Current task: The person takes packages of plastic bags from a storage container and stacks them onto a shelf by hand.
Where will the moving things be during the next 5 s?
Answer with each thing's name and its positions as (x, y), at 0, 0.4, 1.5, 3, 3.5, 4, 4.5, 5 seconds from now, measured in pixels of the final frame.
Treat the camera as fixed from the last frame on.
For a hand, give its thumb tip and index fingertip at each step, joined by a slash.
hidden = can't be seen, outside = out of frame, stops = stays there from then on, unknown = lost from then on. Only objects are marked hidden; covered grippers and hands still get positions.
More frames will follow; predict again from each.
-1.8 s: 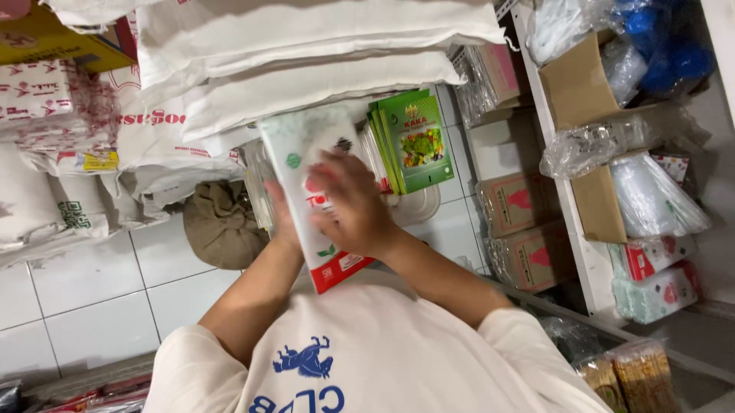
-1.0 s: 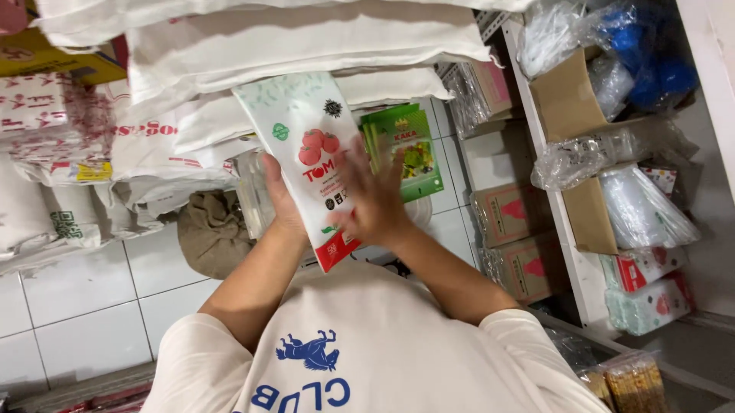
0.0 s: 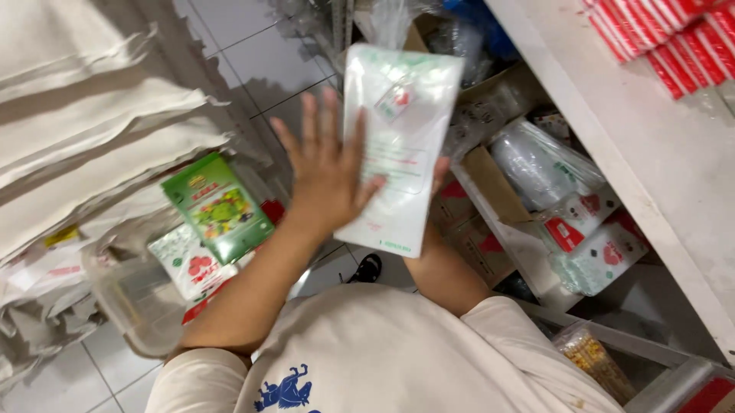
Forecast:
white and red TOMAT plastic bag pack: (396, 149) (480, 149) outside hidden hidden hidden hidden hidden
left hand: (387, 179)/(364, 115) (512, 134)/(487, 63) unknown
right hand: (451, 159)/(403, 109) (513, 146)/(477, 104) outside (623, 31)/(610, 8) (464, 77)/(442, 66) (316, 155)/(300, 162) (205, 251)/(205, 248) (175, 263)/(185, 258)

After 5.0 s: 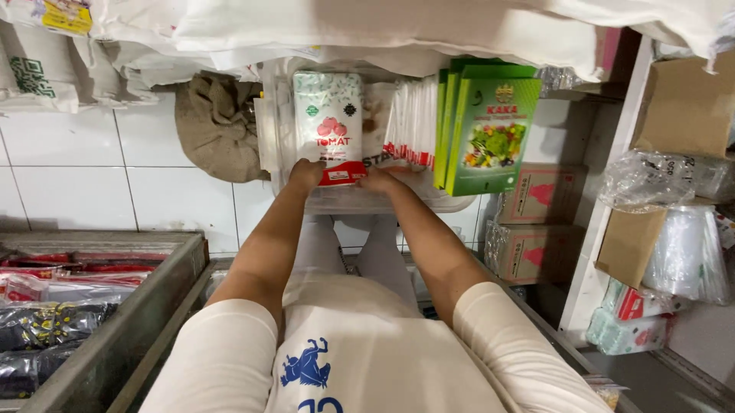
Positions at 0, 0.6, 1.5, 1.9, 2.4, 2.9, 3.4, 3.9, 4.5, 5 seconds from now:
white and red TOMAT plastic bag pack: (328, 127) (334, 128) (381, 184) (418, 182) (421, 193) (435, 197) (681, 203) (682, 256) outside outside
left hand: (326, 163)/(320, 168) (326, 173)/(320, 174) (390, 166)/(434, 167) (439, 175)/(485, 166) (452, 184)/(505, 144) (480, 200)/(509, 144) outside outside outside outside
right hand: (351, 180)/(355, 176) (360, 157)/(365, 156) (457, 267)/(472, 264) (490, 275)/(515, 262) (451, 218)/(517, 131) (527, 309)/(636, 239) outside/(680, 196) outside/(716, 204) outside outside

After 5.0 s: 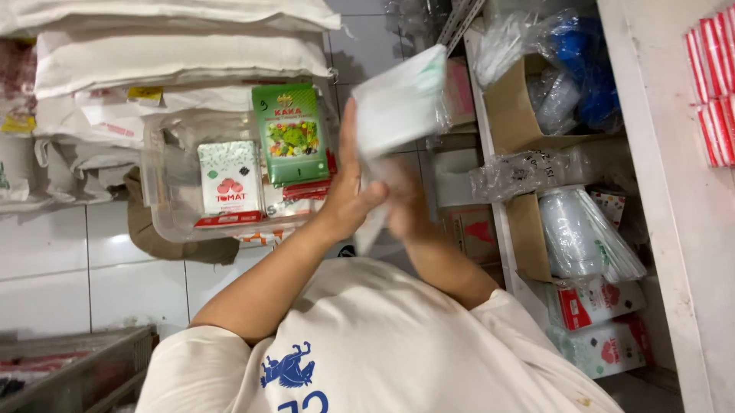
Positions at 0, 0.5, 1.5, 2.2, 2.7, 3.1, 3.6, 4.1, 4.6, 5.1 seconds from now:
white and red TOMAT plastic bag pack: (390, 132) (380, 153) (506, 183) (631, 39) (687, 52) (695, 60) (675, 14) (675, 14) (675, 14) hidden
left hand: (367, 185)/(362, 122) (384, 157)/(399, 139) (644, 136)/(643, 133) outside outside outside outside (498, 117)/(491, 110) (381, 155)/(374, 154) (252, 174)/(248, 176)
right hand: (392, 181)/(376, 130) (426, 182)/(449, 125) (605, 286)/(594, 274) outside outside outside outside/(722, 94) (603, 170)/(585, 156) (465, 181)/(447, 173) (378, 188)/(362, 184)

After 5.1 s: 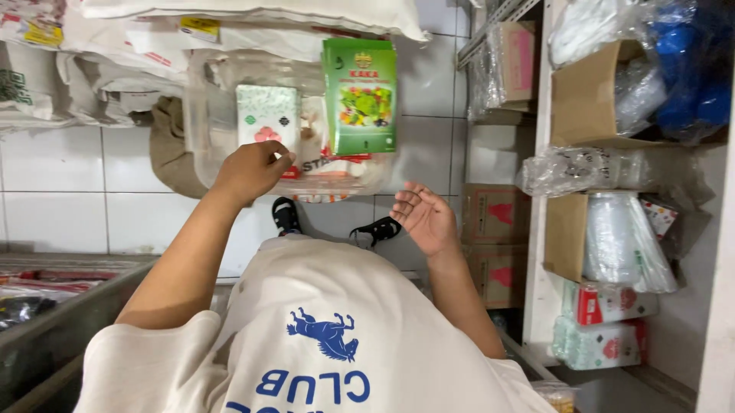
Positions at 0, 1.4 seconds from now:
left hand: (291, 158)/(285, 157) (261, 90)/(263, 83)
right hand: (423, 192)/(406, 185) (298, 165)/(305, 163)

